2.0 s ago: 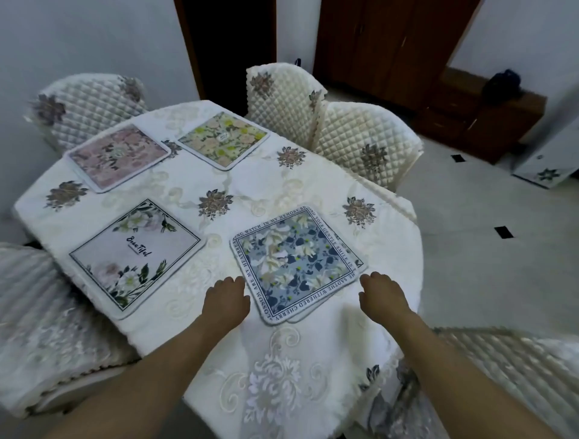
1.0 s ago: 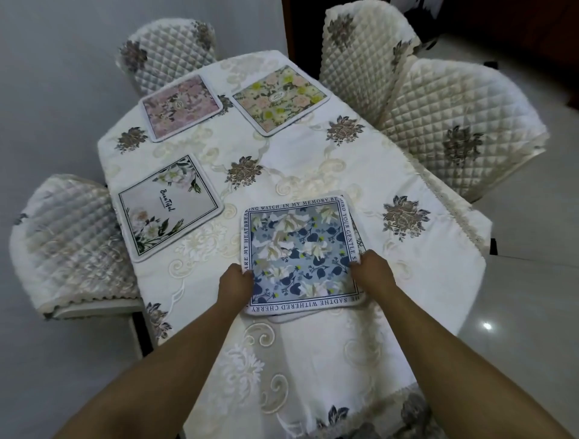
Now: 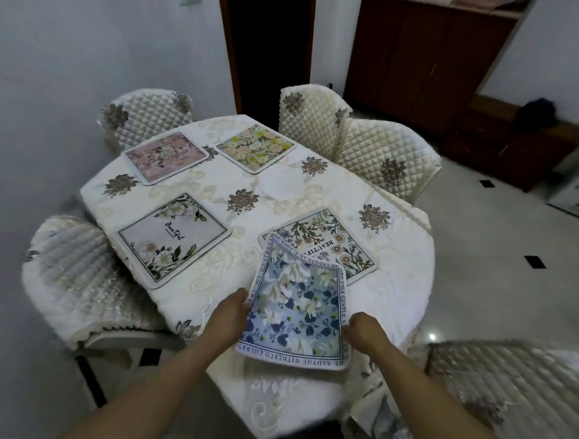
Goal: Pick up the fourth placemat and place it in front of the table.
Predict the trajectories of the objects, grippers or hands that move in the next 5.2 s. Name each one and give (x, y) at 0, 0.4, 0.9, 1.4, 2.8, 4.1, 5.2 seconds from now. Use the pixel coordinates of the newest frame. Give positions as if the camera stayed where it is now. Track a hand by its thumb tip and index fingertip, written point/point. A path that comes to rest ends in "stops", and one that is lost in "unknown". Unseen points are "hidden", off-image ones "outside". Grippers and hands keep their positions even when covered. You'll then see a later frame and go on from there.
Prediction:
blue floral placemat with lettered border: (297, 306) (271, 330) (293, 327) (323, 352) (560, 384) outside (497, 147)
left hand: (246, 305)/(242, 311) (242, 274)/(243, 277) (219, 294)/(211, 284) (278, 379)/(278, 388) (470, 349)/(466, 365) outside (496, 170)/(502, 179)
right hand: (344, 326)/(354, 333) (316, 281)/(314, 257) (348, 292)/(351, 301) (390, 354)/(393, 354) outside outside (487, 124)/(496, 123)

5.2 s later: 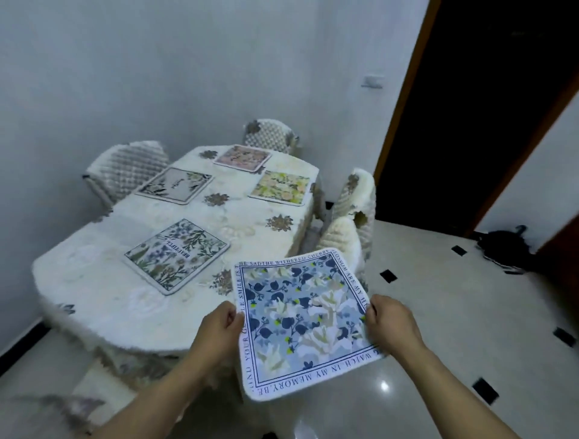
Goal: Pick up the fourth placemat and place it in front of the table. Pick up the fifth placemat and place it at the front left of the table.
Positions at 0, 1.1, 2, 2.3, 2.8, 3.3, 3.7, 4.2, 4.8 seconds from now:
blue floral placemat with lettered border: (304, 317) (259, 257) (247, 245) (248, 247) (248, 247) (249, 252) (249, 250) stops
left hand: (241, 312)/(233, 325) (233, 278)/(237, 283) (226, 265)/(231, 266) (228, 265)/(231, 268) (241, 253)/(226, 257) (223, 241)/(205, 244) (224, 255)/(205, 261) (224, 265)/(215, 264) (220, 374)/(205, 379)
right hand: (372, 307)/(377, 317) (279, 229)/(284, 231) (268, 221)/(273, 225) (271, 224)/(276, 227) (263, 232)/(256, 228) (229, 235)/(216, 229) (243, 226)/(234, 219) (255, 217)/(252, 218) (254, 274)/(251, 272)

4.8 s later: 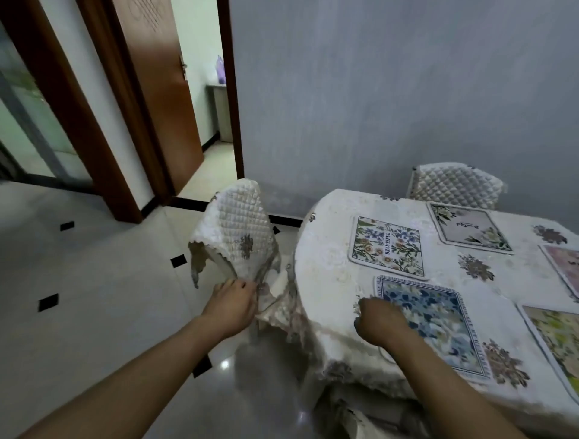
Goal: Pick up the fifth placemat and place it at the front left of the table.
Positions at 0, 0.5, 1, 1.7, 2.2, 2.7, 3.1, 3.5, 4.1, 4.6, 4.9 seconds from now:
left hand: (254, 300)/(252, 292) (223, 255)/(223, 250) (177, 201)/(175, 198) (180, 160)/(182, 158) (217, 141)/(221, 140) (267, 133)/(271, 133) (306, 141)/(311, 142) (338, 150)/(344, 150) (380, 174)/(387, 177) (411, 210)/(421, 215) (418, 223)/(426, 228)
right hand: (360, 315)/(363, 313) (300, 264)/(304, 262) (238, 203)/(243, 202) (226, 178)/(231, 179) (250, 160)/(253, 162) (269, 154)/(276, 158) (299, 172)/(303, 177) (319, 176)/(320, 180) (332, 190)/(332, 193) (349, 202)/(348, 207) (360, 202)/(357, 207)

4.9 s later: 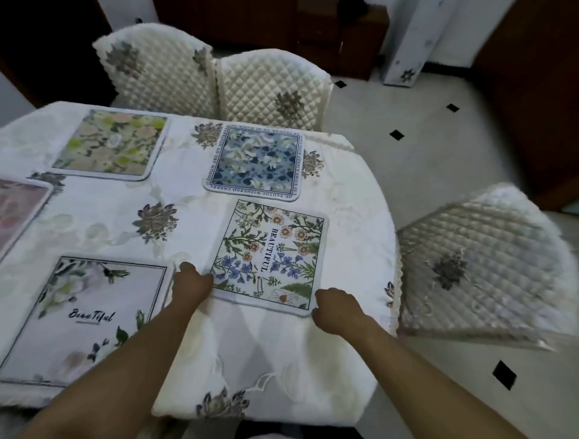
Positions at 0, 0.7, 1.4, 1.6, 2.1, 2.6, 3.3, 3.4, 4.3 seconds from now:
white wildflower placemat reading BEAUTIFUL: (269, 253) (290, 263) (312, 300) (320, 291) (344, 274) (367, 308) (447, 258) (451, 256) (343, 252)
left hand: (209, 279)/(195, 277) (253, 302)/(257, 305) (261, 279)/(259, 284) (266, 278)/(264, 284) (313, 313)/(315, 326) (359, 402)/(349, 410) (488, 320)/(484, 329) (497, 315)/(498, 324) (358, 303)/(358, 308)
right hand: (317, 309)/(320, 305) (314, 309)/(310, 308) (367, 314)/(366, 321) (383, 288)/(388, 298) (401, 233)/(400, 234) (430, 252)/(424, 249) (486, 196)/(477, 195) (482, 191)/(474, 191) (360, 196)/(356, 196)

